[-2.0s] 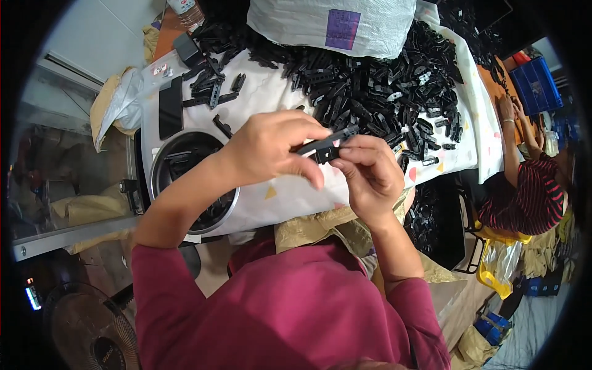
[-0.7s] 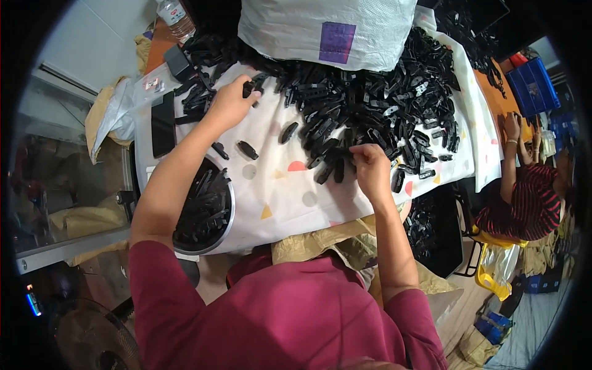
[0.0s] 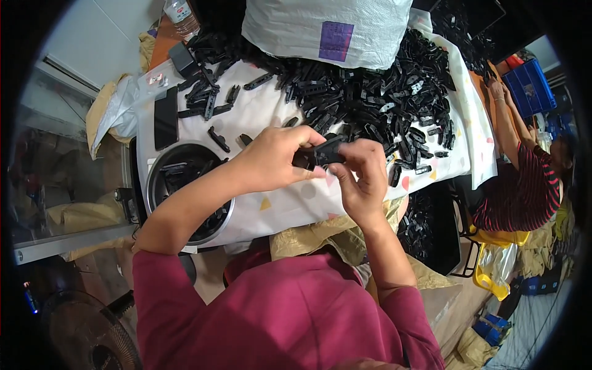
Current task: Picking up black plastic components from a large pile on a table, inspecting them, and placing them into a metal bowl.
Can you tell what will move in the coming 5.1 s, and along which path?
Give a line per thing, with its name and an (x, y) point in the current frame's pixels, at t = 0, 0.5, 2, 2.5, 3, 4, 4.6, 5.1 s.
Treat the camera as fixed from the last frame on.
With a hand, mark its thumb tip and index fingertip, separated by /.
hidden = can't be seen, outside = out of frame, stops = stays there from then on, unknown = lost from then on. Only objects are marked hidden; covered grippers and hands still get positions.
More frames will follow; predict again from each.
long black plastic clip: (322, 151) (260, 79) (298, 155) (178, 189) hidden hidden hidden hidden
short black plastic lever: hidden hidden hidden (325, 169) (337, 155) (323, 177) (315, 171) hidden
long black plastic clip: hidden hidden hidden hidden hidden (320, 158) (308, 167) (222, 112)
left hand: (324, 173)/(321, 147) (258, 91)/(259, 73) (299, 182)/(299, 153) (181, 198)/(181, 174) (191, 164)/(187, 149) (313, 161)/(323, 155) (302, 185)/(309, 160) (219, 117)/(218, 108)
right hand: (334, 162)/(343, 143) (368, 135)/(373, 127) (312, 171)/(319, 142) (333, 172)/(328, 164) (334, 163)/(332, 146) (331, 180)/(339, 166) (317, 180)/(323, 154) (351, 166)/(354, 158)

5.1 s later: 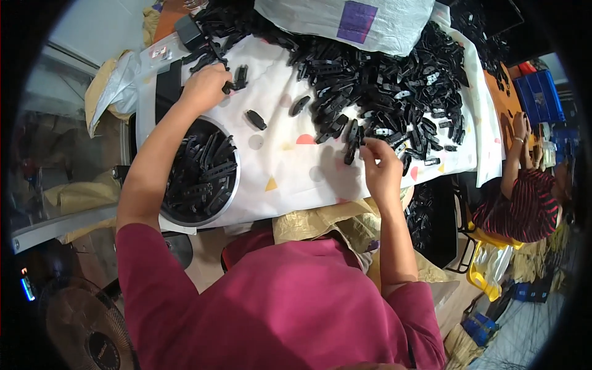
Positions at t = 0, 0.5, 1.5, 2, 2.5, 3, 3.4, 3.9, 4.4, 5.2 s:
long black plastic clip: hidden (290, 86) (304, 123) hidden hidden hidden hidden hidden hidden hidden
long black plastic clip: hidden (199, 85) (199, 85) (199, 85) (215, 80) (330, 105) (355, 132) (325, 140) hidden hidden
short black plastic lever: hidden hidden hidden hidden (352, 131) (351, 133) (343, 149) (333, 143) hidden hidden
short black plastic lever: hidden hidden hidden hidden hidden hidden hidden hidden (363, 142) (347, 143)
left hand: (224, 92)/(224, 82) (313, 107)/(307, 104) (307, 146)/(309, 127) (204, 175)/(193, 143) (209, 90)/(208, 80) (331, 89)/(329, 95) (338, 143)/(342, 129) (310, 154)/(320, 131) (207, 83)/(206, 74) (300, 103)/(296, 104)
right hand: (361, 150)/(364, 142) (357, 143)/(358, 127) (403, 99)/(380, 96) (358, 138)/(358, 131) (358, 140)/(361, 126) (364, 135)/(360, 119) (346, 150)/(362, 141) (325, 154)/(340, 136) (359, 151)/(367, 141) (352, 146)/(349, 130)

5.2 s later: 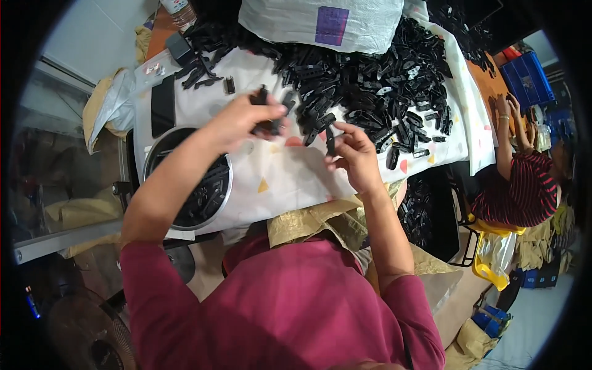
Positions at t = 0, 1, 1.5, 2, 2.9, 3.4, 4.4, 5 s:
short black plastic lever: (330, 142) (334, 149) (268, 133) hidden hidden hidden hidden hidden
long black plastic clip: hidden hidden hidden (202, 78) (315, 129) (186, 176) hidden hidden
long black plastic clip: hidden hidden hidden hidden hidden hidden (235, 86) (306, 133)
short black plastic lever: hidden hidden hidden hidden hidden (335, 122) (327, 126) (310, 148)
left hand: (280, 107)/(277, 108) (320, 149)/(322, 130) (272, 148)/(272, 125) (199, 82)/(199, 74) (304, 155)/(305, 130) (199, 180)/(193, 160) (232, 84)/(234, 84) (305, 160)/(312, 121)
right hand: (336, 144)/(331, 129) (326, 162)/(337, 147) (321, 146)/(327, 123) (322, 154)/(316, 147) (322, 149)/(324, 131) (323, 133)/(333, 118) (338, 130)/(336, 121) (316, 161)/(324, 144)

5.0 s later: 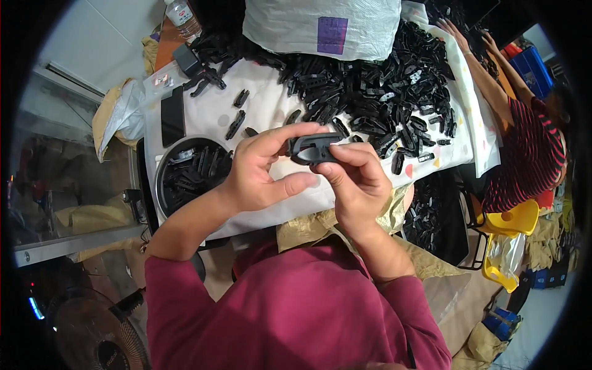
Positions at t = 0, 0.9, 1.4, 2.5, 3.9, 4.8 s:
long black plastic clip: hidden hidden (232, 94) (256, 169) hidden hidden
short black plastic lever: hidden hidden hidden (315, 136) (302, 131) hidden
left hand: (311, 166)/(318, 129) (204, 86)/(200, 81) (241, 96)/(235, 92) (259, 184)/(259, 155) (278, 129)/(293, 104) (196, 85)/(194, 81)
right hand: (322, 167)/(330, 151) (333, 134)/(341, 120) (346, 131)/(349, 120) (329, 149)/(330, 125) (306, 145)/(318, 142) (357, 169)/(364, 154)

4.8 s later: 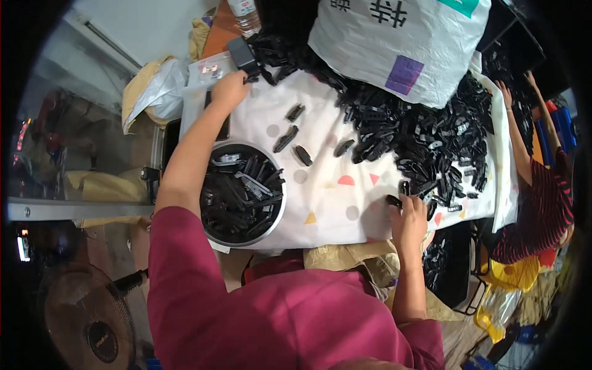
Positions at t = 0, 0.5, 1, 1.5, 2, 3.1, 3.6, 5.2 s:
long black plastic clip: (250, 80) (257, 77) (370, 178) (366, 159) (391, 196) hidden hidden hidden
short black plastic lever: (394, 202) (393, 195) (378, 191) (389, 197) (382, 208) hidden hidden hidden
short black plastic lever: hidden hidden hidden hidden hidden (401, 185) (391, 195) hidden
left hand: (249, 84)/(247, 78) (266, 85)/(261, 80) (369, 202)/(376, 175) (370, 168)/(377, 153) (375, 227)/(394, 171) (250, 198)/(239, 158) (274, 73)/(275, 70) (268, 74)/(262, 76)
right hand: (393, 207)/(403, 194) (392, 200)/(392, 191) (382, 204)/(395, 188) (390, 208)/(405, 198) (384, 215)/(399, 203) (397, 193)/(404, 181) (392, 202)/(394, 185) (408, 187)/(416, 181)

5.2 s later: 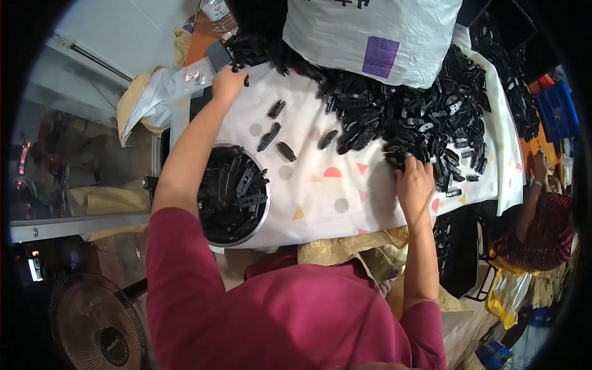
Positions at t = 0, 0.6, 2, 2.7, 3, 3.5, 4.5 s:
long black plastic clip: (240, 74) (294, 115) (224, 101) hidden hidden hidden hidden
short black plastic lever: (398, 165) (376, 162) hidden hidden hidden hidden hidden
long black plastic clip: hidden hidden hidden (253, 90) (272, 85) (378, 174) (364, 187)
short black plastic lever: hidden hidden (385, 168) (384, 180) (390, 187) (393, 186) (357, 203)
left hand: (246, 75)/(242, 77) (290, 113)/(291, 108) (228, 80)/(227, 78) (241, 91)/(245, 87) (276, 100)/(269, 85) (373, 163)/(374, 166) (359, 203)/(358, 182)
right hand: (401, 173)/(408, 167) (375, 164)/(375, 147) (393, 175)/(392, 162) (380, 187)/(383, 176) (384, 186)/(384, 172) (410, 183)/(410, 155) (363, 208)/(369, 200)

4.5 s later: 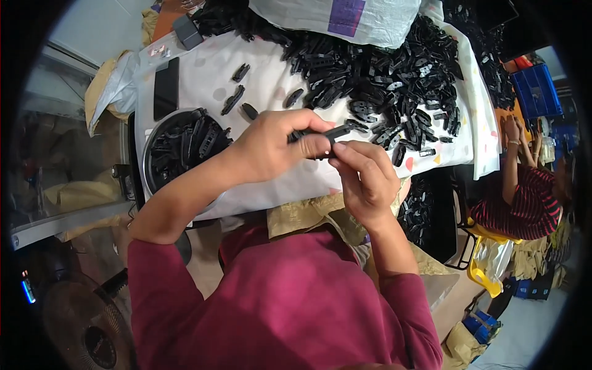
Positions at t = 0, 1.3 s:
left hand: (327, 150)/(324, 132) (228, 94)/(229, 91)
right hand: (333, 159)/(338, 147) (363, 136)/(363, 125)

